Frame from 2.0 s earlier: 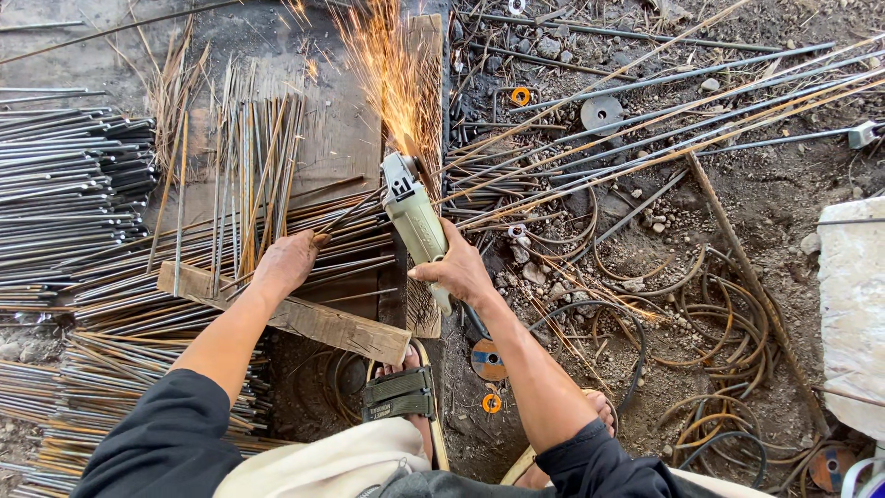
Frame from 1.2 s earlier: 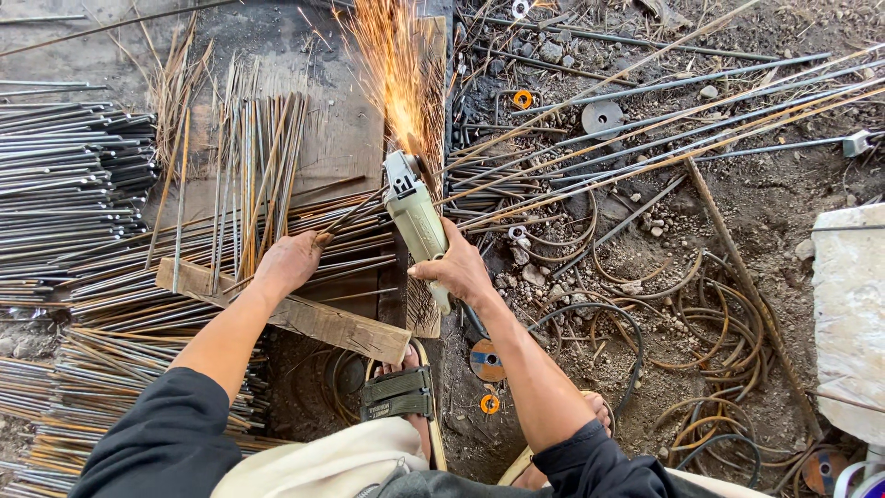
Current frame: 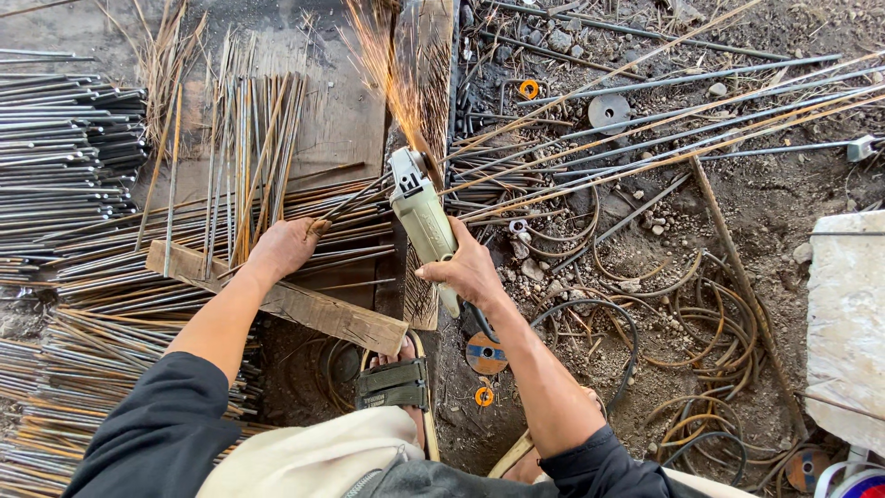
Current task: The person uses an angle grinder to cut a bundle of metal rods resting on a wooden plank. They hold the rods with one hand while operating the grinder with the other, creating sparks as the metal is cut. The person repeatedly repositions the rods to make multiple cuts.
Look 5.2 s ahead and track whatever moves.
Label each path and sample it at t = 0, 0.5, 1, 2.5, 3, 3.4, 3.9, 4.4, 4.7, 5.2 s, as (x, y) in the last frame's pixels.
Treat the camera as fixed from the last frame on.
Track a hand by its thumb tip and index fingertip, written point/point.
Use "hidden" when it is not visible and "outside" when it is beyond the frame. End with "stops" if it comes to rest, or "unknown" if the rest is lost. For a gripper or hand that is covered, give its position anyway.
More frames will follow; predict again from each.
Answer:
angle grinder: (423, 216) (421, 209) (419, 206) (461, 199) (866, 302) (866, 294) (866, 283) (859, 271) (849, 258) (834, 245)
small bunch of thin metal rods: (353, 199) (350, 202) (351, 199) (342, 196) (245, 161) (243, 166) (263, 172) stops
long rusty metal rod: (603, 79) (603, 79) (603, 79) (603, 79) (603, 79) (603, 79) (603, 79) (603, 79) (621, 45) (626, 42)
left hand: (328, 222)/(317, 237) (324, 223)/(315, 237) (324, 223)/(315, 236) (320, 215)/(313, 230) (251, 184)/(254, 193) (251, 179)/(251, 193) (244, 135)/(248, 150) (464, 114)/(472, 110) (498, 117)/(506, 97) (504, 128)/(498, 115)
right hand: (414, 273)/(442, 218) (414, 264)/(441, 213) (410, 258)/(437, 207) (445, 271)/(473, 203) (881, 212)/(851, 216) unknown

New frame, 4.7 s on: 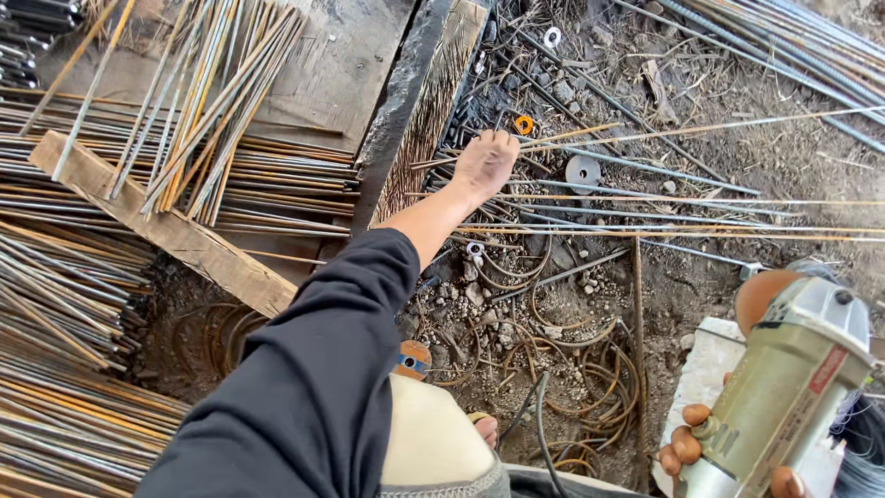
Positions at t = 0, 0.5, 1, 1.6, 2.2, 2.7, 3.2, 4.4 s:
angle grinder: (774, 390) (757, 370) (765, 393) (552, 283) (399, 212) (390, 222) (391, 225) (397, 225)
long rusty metal rod: (643, 136) (643, 132) (672, 150) (501, 160) (469, 170) (479, 176) stops
left hand: (500, 147)/(510, 129) (499, 157)/(495, 141) (438, 181)/(429, 202) (273, 209)/(252, 216) (276, 205)/(247, 213) (273, 204)/(244, 214) stops
right hand: (791, 471)/(733, 382) (771, 437)/(714, 369) (796, 457)/(715, 383) (531, 360)/(530, 301) (373, 277)/(419, 219) (378, 286)/(414, 230) stops

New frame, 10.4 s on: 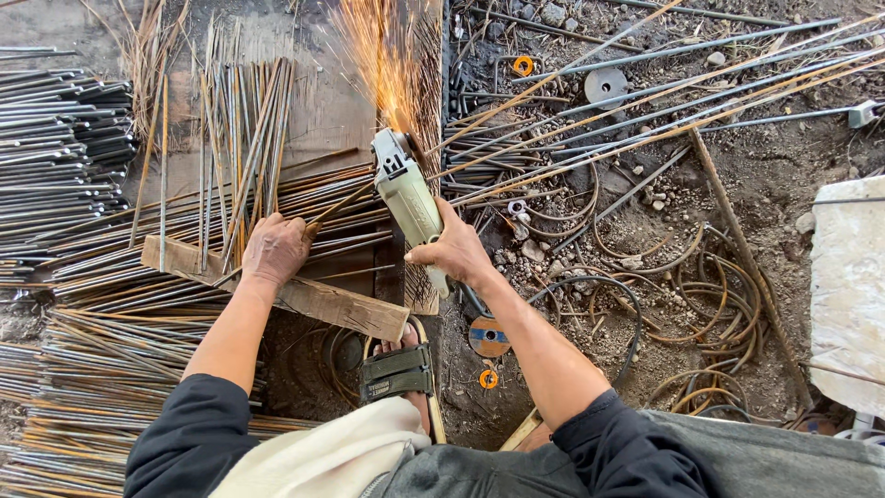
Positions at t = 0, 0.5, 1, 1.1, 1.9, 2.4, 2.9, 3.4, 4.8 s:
angle grinder: (409, 201) (417, 212) (414, 200) (412, 200) (410, 199) (412, 204) (413, 207) (432, 202) (697, 225)
long rusty metal rod: (473, 125) (473, 125) (468, 130) (466, 130) (469, 128) (471, 127) (474, 125) (612, 14) (612, 14)
left hand: (317, 230)/(295, 239) (316, 227)/(297, 238) (311, 228)/(296, 238) (309, 229)/(294, 239) (317, 228)/(295, 238) (316, 229)/(295, 239) (318, 228)/(295, 239) (302, 221)/(291, 232) (321, 78)/(317, 104)
right hand: (403, 258)/(431, 200) (409, 270)/(435, 211) (407, 258)/(432, 202) (406, 260)/(431, 202) (405, 257)/(431, 200) (406, 261)/(432, 203) (407, 263)/(433, 205) (426, 272)/(451, 206) (716, 295)/(641, 274)

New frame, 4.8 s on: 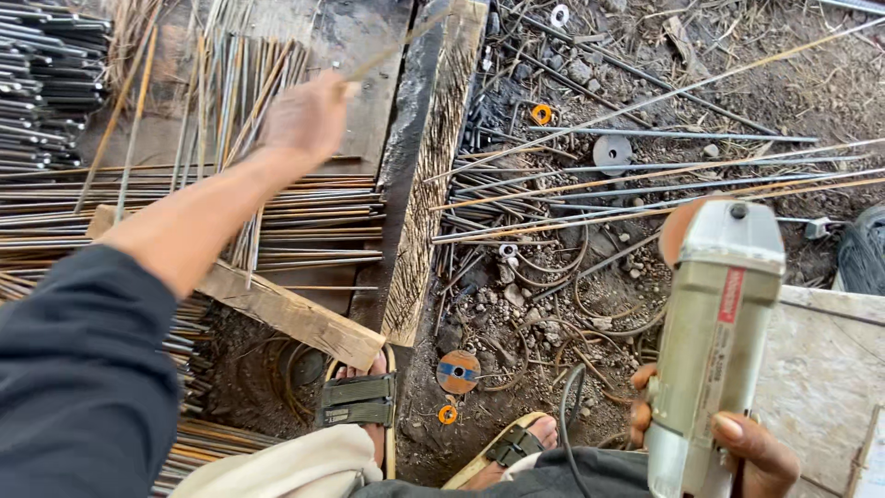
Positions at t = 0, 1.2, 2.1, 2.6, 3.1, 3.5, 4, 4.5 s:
angle grinder: (712, 346) (767, 333) (743, 327) (632, 331) (518, 278) (431, 234) (425, 236) (421, 238)
long rusty metal rod: (650, 101) (615, 119) (596, 121) (502, 162) (468, 199) (500, 192) stops
left hand: (352, 87)/(341, 111) (519, 149)/(524, 158) (484, 154)/(471, 171) (315, 223)/(296, 235) (310, 213)/(291, 226) (297, 218)/(279, 222) (292, 216)/(277, 218) (290, 213)/(276, 216)
right hand: (725, 425)/(644, 372) (802, 404)/(693, 367) (773, 390)/(682, 353) (635, 400)/(601, 354) (494, 353)/(522, 277) (407, 299)/(451, 241) (404, 297)/(443, 239) (407, 301)/(443, 243)

